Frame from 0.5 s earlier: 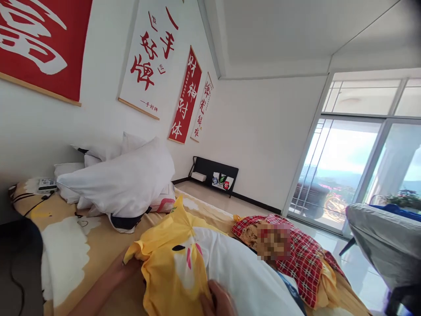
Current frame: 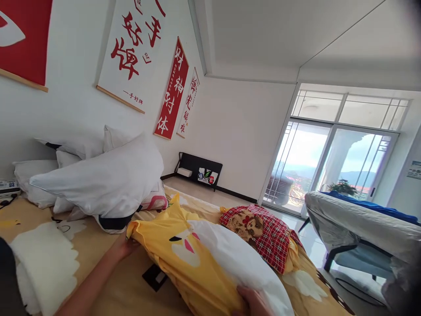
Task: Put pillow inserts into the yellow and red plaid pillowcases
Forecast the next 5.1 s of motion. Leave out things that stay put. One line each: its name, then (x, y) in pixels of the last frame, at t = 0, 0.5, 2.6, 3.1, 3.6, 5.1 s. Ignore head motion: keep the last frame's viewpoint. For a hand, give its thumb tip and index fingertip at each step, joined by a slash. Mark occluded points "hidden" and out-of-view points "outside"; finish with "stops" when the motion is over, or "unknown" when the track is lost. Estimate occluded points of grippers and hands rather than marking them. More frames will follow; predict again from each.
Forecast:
yellow cartoon pillowcase: (184, 253) (179, 273) (162, 258) (254, 185) (230, 238) (226, 246)
white pillow insert with navy band: (240, 265) (241, 270) (244, 294) (251, 220) (233, 308) outside
left hand: (141, 228)/(138, 232) (135, 275)/(139, 259) (205, 303)/(203, 303) unknown

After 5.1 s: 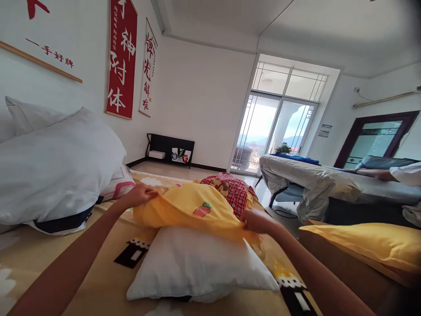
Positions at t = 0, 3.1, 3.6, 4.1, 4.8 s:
yellow cartoon pillowcase: (194, 211) (191, 196) (194, 193) (195, 190) hidden
white pillow insert with navy band: (201, 263) (205, 228) (202, 228) (205, 221) (195, 230)
right hand: (249, 223)/(242, 220) (181, 243)/(188, 222) (206, 228)/(195, 208) (221, 215)/(215, 198) (203, 236)/(184, 218)

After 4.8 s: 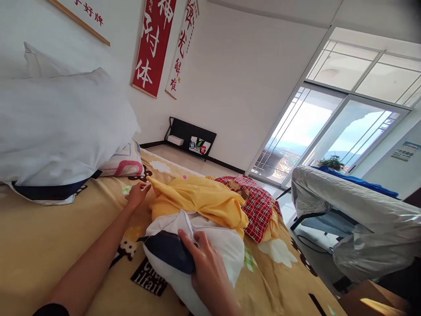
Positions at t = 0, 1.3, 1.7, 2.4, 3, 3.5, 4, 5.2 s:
yellow cartoon pillowcase: hidden (201, 192) (197, 188) (192, 175) (189, 180) (197, 194) (194, 194) (199, 190)
white pillow insert with navy band: (191, 255) (209, 245) (212, 240) (212, 231) (207, 232) (191, 250) (189, 245) (201, 237)
right hand: (201, 269)/(179, 231) (230, 238)/(225, 213) (237, 230)/(238, 213) (233, 230)/(244, 213) (229, 234)/(238, 213) (199, 260)/(187, 222) (200, 245)/(196, 217) (218, 228)/(213, 211)

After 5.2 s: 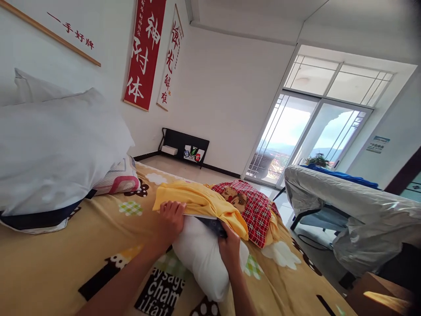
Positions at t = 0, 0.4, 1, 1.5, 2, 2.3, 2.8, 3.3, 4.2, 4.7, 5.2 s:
yellow cartoon pillowcase: (199, 201) (204, 202) (205, 198) (189, 207) (204, 201) (218, 207) (205, 206) (194, 211) (192, 206) (193, 222) (212, 233)
white pillow insert with navy band: (205, 250) (206, 247) (210, 241) (200, 251) (209, 243) (222, 248) (217, 255) (197, 265) (187, 265) (180, 288) (193, 288)
left hand: (181, 211)/(186, 208) (170, 209)/(174, 205) (173, 214)/(179, 218) (182, 221)/(192, 221) (178, 213)/(184, 211) (197, 231)/(195, 242) (190, 251)/(186, 255) (194, 239)/(199, 228) (185, 214)/(181, 224) (215, 260)/(208, 274) (201, 277)/(202, 290)
right hand: (221, 238)/(215, 220) (224, 234)/(222, 218) (237, 232)/(239, 222) (188, 245)/(179, 234) (230, 235)/(225, 226) (246, 238)/(243, 233) (221, 234)/(220, 221) outside/(164, 271) (202, 255)/(201, 252) (202, 241)/(197, 244) unknown

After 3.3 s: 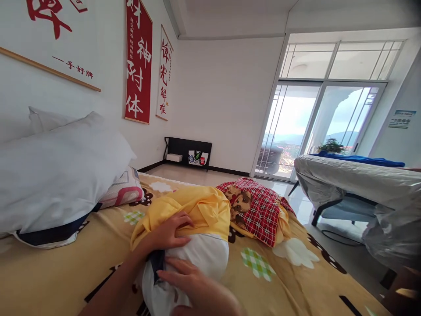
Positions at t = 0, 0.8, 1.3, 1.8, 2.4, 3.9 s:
yellow cartoon pillowcase: (187, 212) (184, 207) (181, 222) (201, 231) (213, 205) (212, 249)
white pillow insert with navy band: (191, 266) (183, 267) (177, 290) (183, 288) (195, 282) (191, 252)
left hand: (189, 240)/(194, 229) (178, 216)/(174, 226) (202, 258)/(196, 272) (189, 275)/(191, 288) (159, 211)/(156, 217) (135, 215)/(111, 240)
right hand: outside/(157, 272) (198, 256)/(197, 253) (197, 242)/(195, 246) unknown

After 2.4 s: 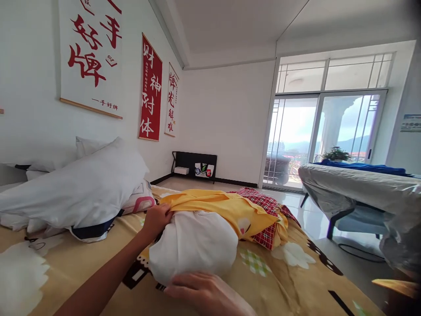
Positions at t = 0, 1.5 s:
yellow cartoon pillowcase: (210, 206) (206, 230)
left hand: (171, 210)/(169, 215) (158, 206)/(147, 218)
right hand: (180, 310)/(157, 290) (169, 219)/(170, 210)

